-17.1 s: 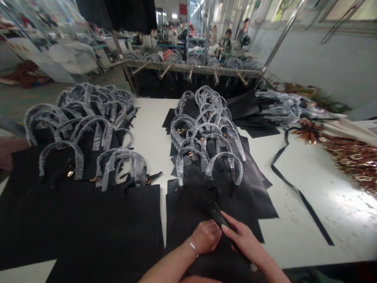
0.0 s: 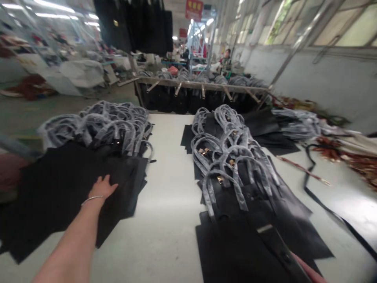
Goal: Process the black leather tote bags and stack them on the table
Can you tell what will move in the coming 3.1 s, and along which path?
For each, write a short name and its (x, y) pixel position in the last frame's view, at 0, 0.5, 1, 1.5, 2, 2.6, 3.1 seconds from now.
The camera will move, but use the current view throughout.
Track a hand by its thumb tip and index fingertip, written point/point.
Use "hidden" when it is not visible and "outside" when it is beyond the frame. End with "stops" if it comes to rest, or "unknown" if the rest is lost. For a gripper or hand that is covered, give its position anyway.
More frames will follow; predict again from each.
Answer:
black handheld thread trimmer: hidden (278, 268) (271, 229) (291, 235) (292, 241) (275, 245) (260, 257)
black leather tote panel with wrapped handle: (80, 189) (94, 191) stops
left hand: (118, 185)/(111, 179) (192, 216)/(193, 209) (248, 270)/(254, 257) (251, 271)/(256, 258) (251, 272)/(255, 257) outside/(263, 266) outside/(268, 282)

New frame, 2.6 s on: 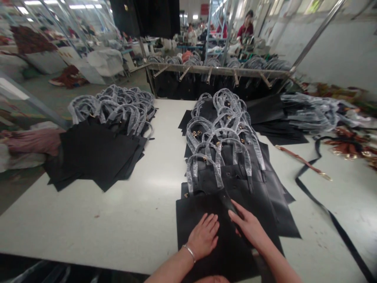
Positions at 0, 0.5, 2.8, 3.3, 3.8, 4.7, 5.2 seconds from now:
black handheld thread trimmer: (231, 208) (215, 215) hidden hidden (234, 209) (303, 276) hidden
black leather tote panel with wrapped handle: (213, 234) (213, 234) hidden hidden (208, 233) (216, 240) (208, 240)
left hand: (218, 238)/(221, 224) (219, 242)/(222, 236) unknown
right hand: (229, 212)/(229, 202) (217, 221)/(216, 209) unknown

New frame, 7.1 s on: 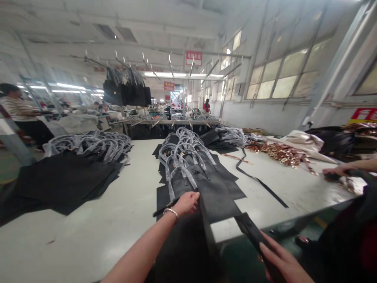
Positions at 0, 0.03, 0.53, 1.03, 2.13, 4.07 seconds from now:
black handheld thread trimmer: (253, 234) (252, 236) (217, 217) (209, 206) (192, 203) hidden
black leather tote panel with wrapped handle: (183, 232) (189, 236) (194, 229) (186, 211) (186, 229) hidden
left hand: (199, 195)/(199, 200) (199, 202)/(198, 204) (192, 223)/(194, 213) unknown
right hand: (258, 244)/(256, 231) (256, 244)/(254, 232) (214, 215)/(212, 212) (207, 202)/(206, 199) (193, 203)/(190, 203) unknown

